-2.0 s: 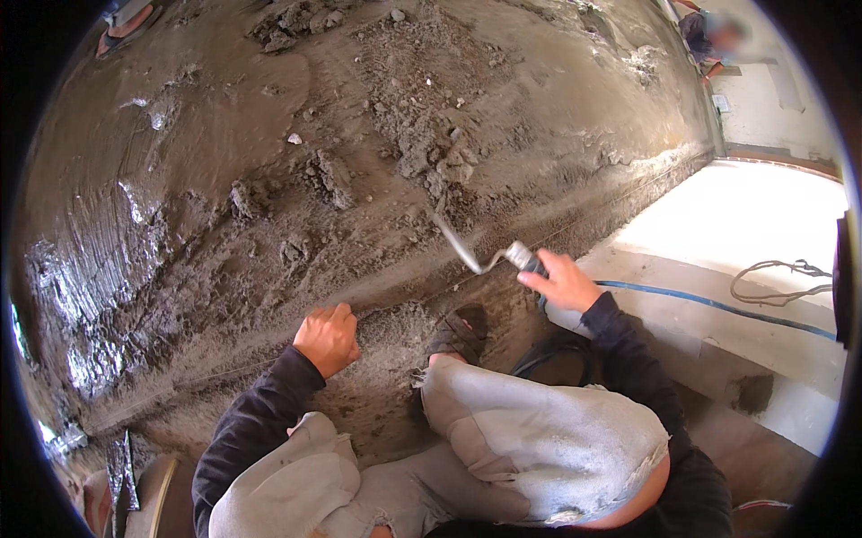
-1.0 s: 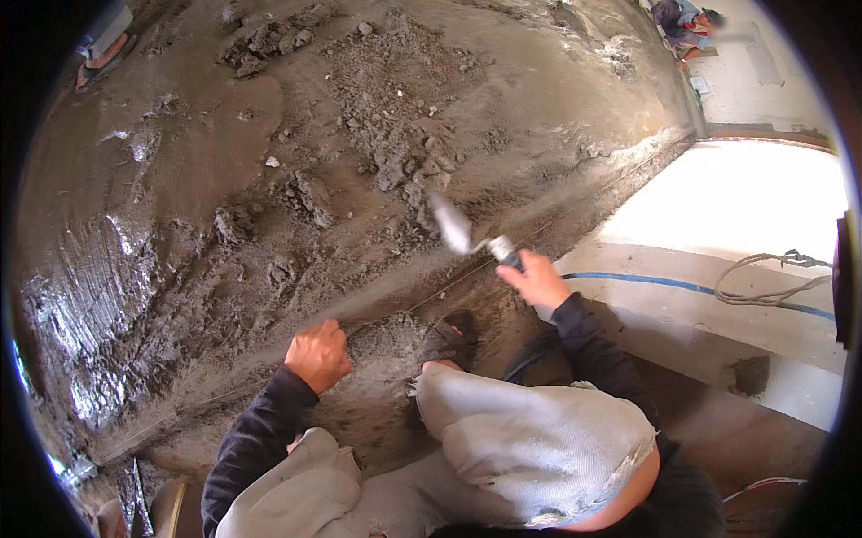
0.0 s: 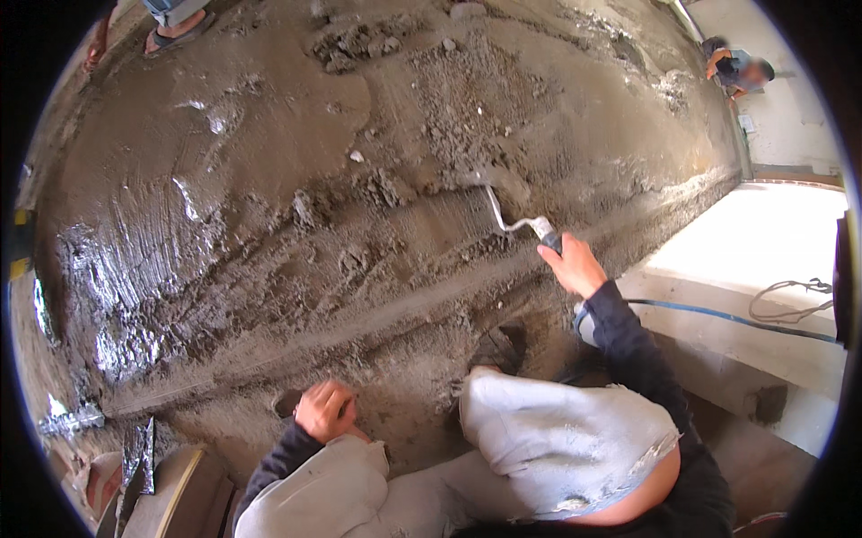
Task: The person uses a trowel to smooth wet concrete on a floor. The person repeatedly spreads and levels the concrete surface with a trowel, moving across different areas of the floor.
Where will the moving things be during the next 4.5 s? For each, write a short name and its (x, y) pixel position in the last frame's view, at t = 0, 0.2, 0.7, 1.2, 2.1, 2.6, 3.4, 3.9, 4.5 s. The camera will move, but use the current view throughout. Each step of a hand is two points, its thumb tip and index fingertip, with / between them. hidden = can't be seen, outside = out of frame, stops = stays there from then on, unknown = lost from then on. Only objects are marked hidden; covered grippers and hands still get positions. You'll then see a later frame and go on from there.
pointed metal trowel with dark handle: (510, 226) (461, 234) (412, 271) (472, 231) (502, 230) (427, 278) (472, 247) (458, 294) (507, 263)
left hand: (349, 403)/(349, 398) (344, 424)/(341, 420) (344, 412)/(342, 414) stops
right hand: (541, 247)/(562, 249) (496, 267)/(516, 270) (460, 280)/(484, 271) (509, 265)/(523, 276) (531, 259)/(552, 259) (466, 292)/(488, 287) (507, 265)/(524, 265) (504, 292)/(524, 312) (555, 265)/(571, 288)

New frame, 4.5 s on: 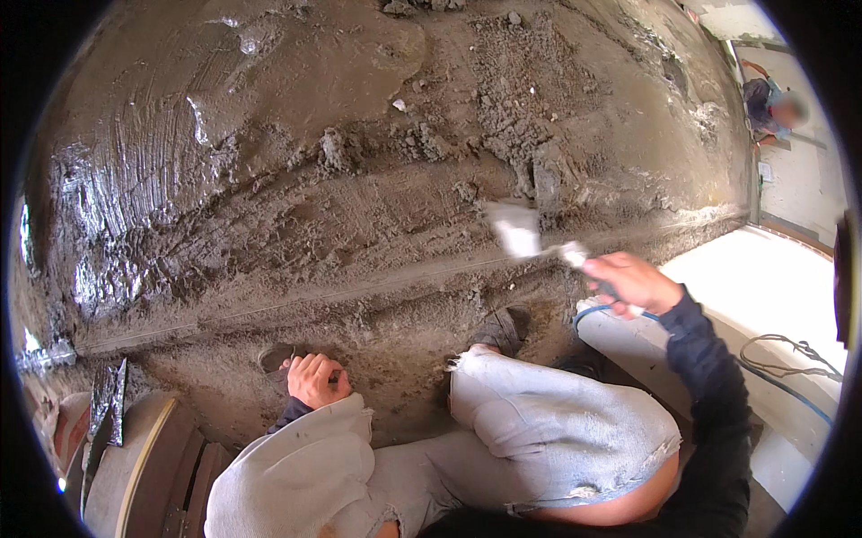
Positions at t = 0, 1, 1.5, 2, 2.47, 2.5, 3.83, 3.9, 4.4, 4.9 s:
pointed metal trowel with dark handle: (539, 249) (301, 260) (486, 224) (566, 201) (498, 182) (459, 188) (595, 134) (537, 152) (545, 173) (607, 127)
right hand: (587, 262)/(595, 288) (340, 278)/(366, 267) (518, 251)/(536, 249) (590, 229)/(604, 237) (533, 219)/(546, 227) (503, 223)/(522, 225) (606, 174)/(601, 196) (563, 191)/(567, 212) (580, 189)/(595, 204) (623, 161)/(614, 184)

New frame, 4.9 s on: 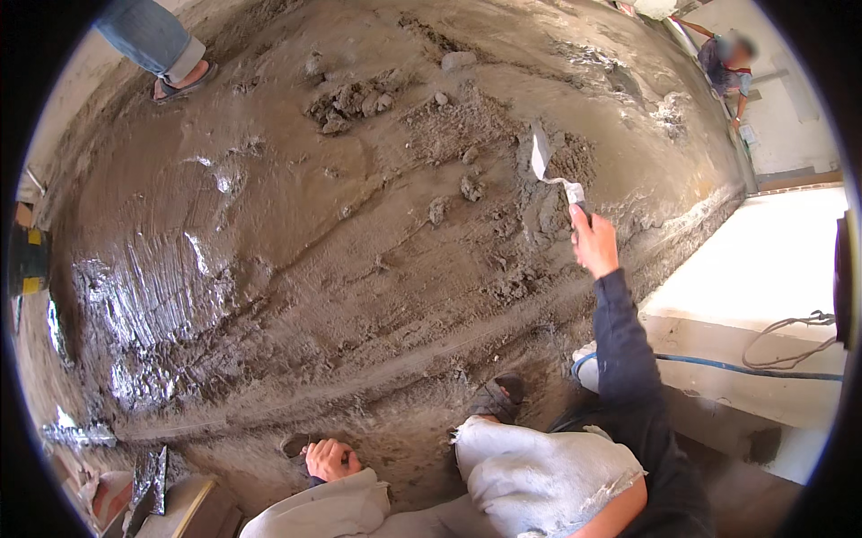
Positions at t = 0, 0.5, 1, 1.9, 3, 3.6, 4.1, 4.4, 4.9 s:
pointed metal trowel with dark handle: (552, 179) (511, 204) (405, 277) (576, 175) (552, 156) (512, 209) (456, 219) (287, 321) (115, 398)
left hand: (351, 456)/(346, 455) (354, 455)/(349, 454) (354, 454)/(348, 451) (353, 453)/(349, 452) (352, 453)/(348, 453) (357, 451)/(348, 449) (347, 387)/(337, 376) (336, 338)/(356, 335) (131, 393)/(138, 409)
right hand: (574, 208)/(575, 232) (532, 227)/(533, 251) (448, 292)/(471, 299) (583, 206)/(578, 233) (569, 168)/(578, 195) (530, 234)/(528, 259) (477, 255)/(472, 270) (329, 369)/(331, 335) (372, 368)/(365, 348)

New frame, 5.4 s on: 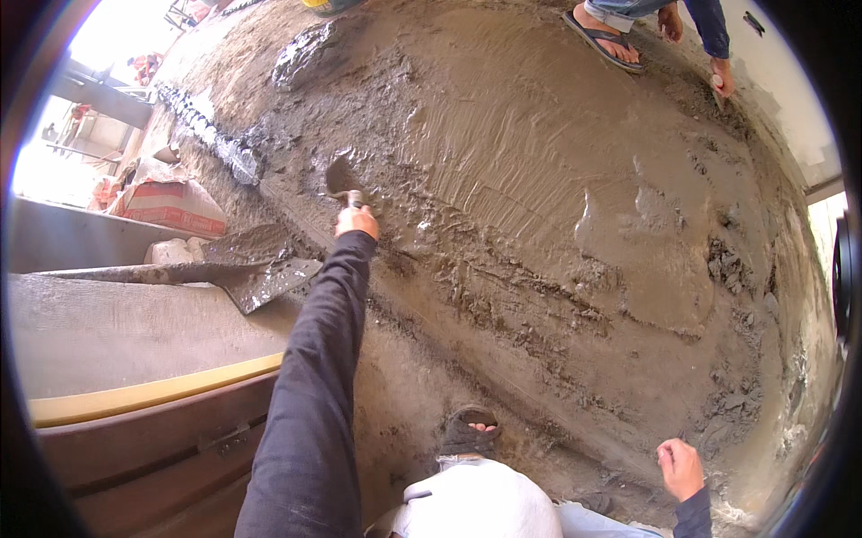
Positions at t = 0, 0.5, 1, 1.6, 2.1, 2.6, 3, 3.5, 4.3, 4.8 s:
pointed metal trowel with dark handle: (346, 192) (496, 255) (332, 185) (468, 202) (598, 274) (366, 201) (386, 242) (546, 308) (477, 261) (377, 204)
left hand: (367, 207)/(355, 215) (514, 293)/(492, 292) (352, 201)/(335, 206) (482, 238)/(460, 237) (600, 323)/(581, 315) (385, 232)/(361, 237) (405, 268)/(388, 279) (547, 350)/(524, 346) (488, 302)/(462, 300) (402, 228)/(384, 234)
right hand: (664, 454)/(664, 454) (645, 413)/(647, 412) (644, 466)/(646, 467) (646, 465)/(649, 465) (649, 473)/(652, 472) (659, 478)/(661, 479) (657, 468)/(660, 468) (655, 456)/(659, 454) (665, 456)/(667, 456) (660, 465)/(662, 466)

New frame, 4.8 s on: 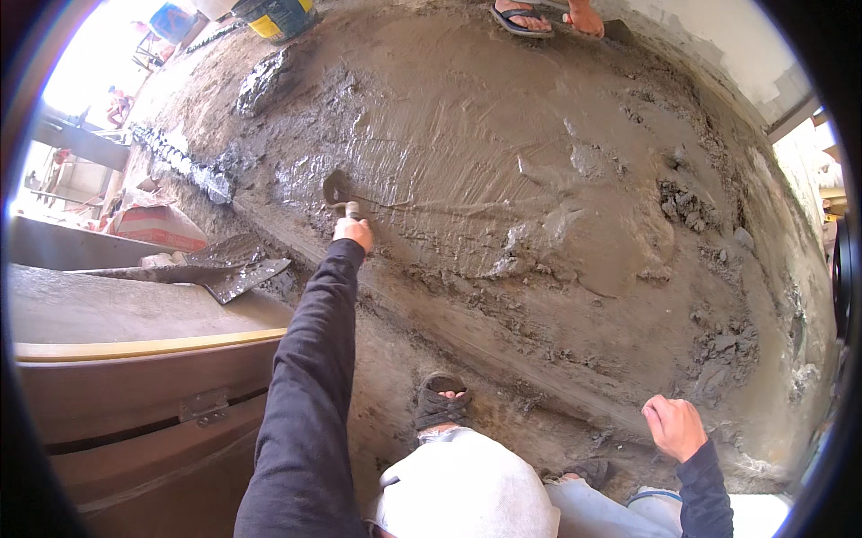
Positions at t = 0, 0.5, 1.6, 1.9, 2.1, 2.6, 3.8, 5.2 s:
pointed metal trowel with dark handle: (341, 202) (505, 254) (453, 282) (535, 297) (566, 285) (521, 319) (633, 317) (640, 337)
left hand: (365, 221)/(350, 229) (518, 293)/(495, 290) (478, 323)/(454, 322) (550, 326)/(542, 337) (564, 312)/(560, 323) (550, 474)/(554, 447) (530, 469)/(534, 454) (555, 462)/(558, 449)
right hand: (650, 411)/(653, 413) (630, 393)/(635, 393) (654, 409)/(659, 409) (617, 408)/(627, 397) (596, 343)/(585, 342) (538, 337)/(547, 330) (637, 338)/(637, 347) (639, 363)/(642, 367)

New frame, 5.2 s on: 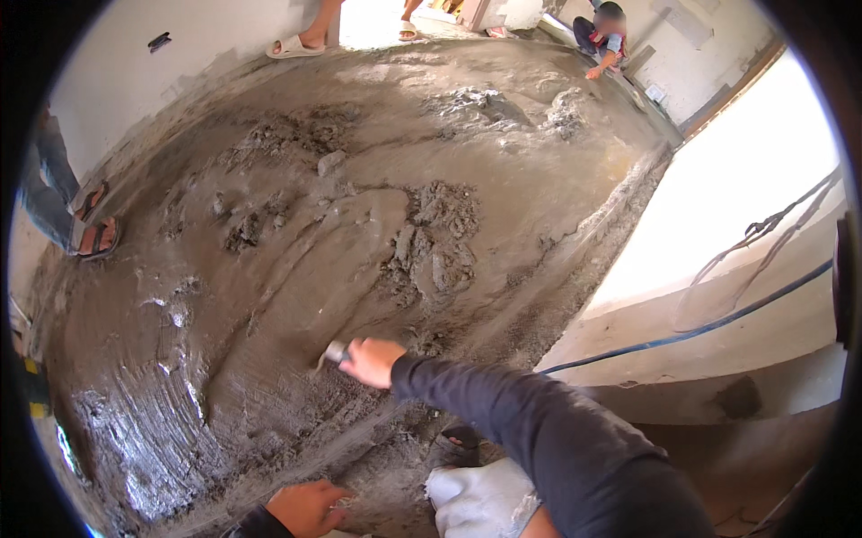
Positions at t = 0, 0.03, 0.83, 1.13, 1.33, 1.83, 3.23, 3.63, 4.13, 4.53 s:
pointed metal trowel with dark handle: (323, 355) (331, 342) (319, 375) (403, 282) (411, 250) (358, 307) (218, 427) (237, 331) (370, 222) (275, 377)
left hand: (351, 515)/(353, 500) (347, 516)/(349, 500) (350, 512)/(353, 499) (342, 514)/(345, 501) (343, 510)/(346, 498) (346, 509)/(350, 497) (354, 531)/(360, 524) (351, 511)/(356, 504) (344, 505)/(348, 498) (353, 501)/(358, 494)
right hand: (344, 369)/(361, 359) (353, 353)/(370, 344) (342, 375)/(365, 366) (429, 287)/(450, 285) (430, 261)/(450, 274) (383, 313)/(408, 316) (237, 426)/(249, 411) (266, 332)/(285, 324) (373, 243)/(387, 261) (301, 381)/(318, 371)

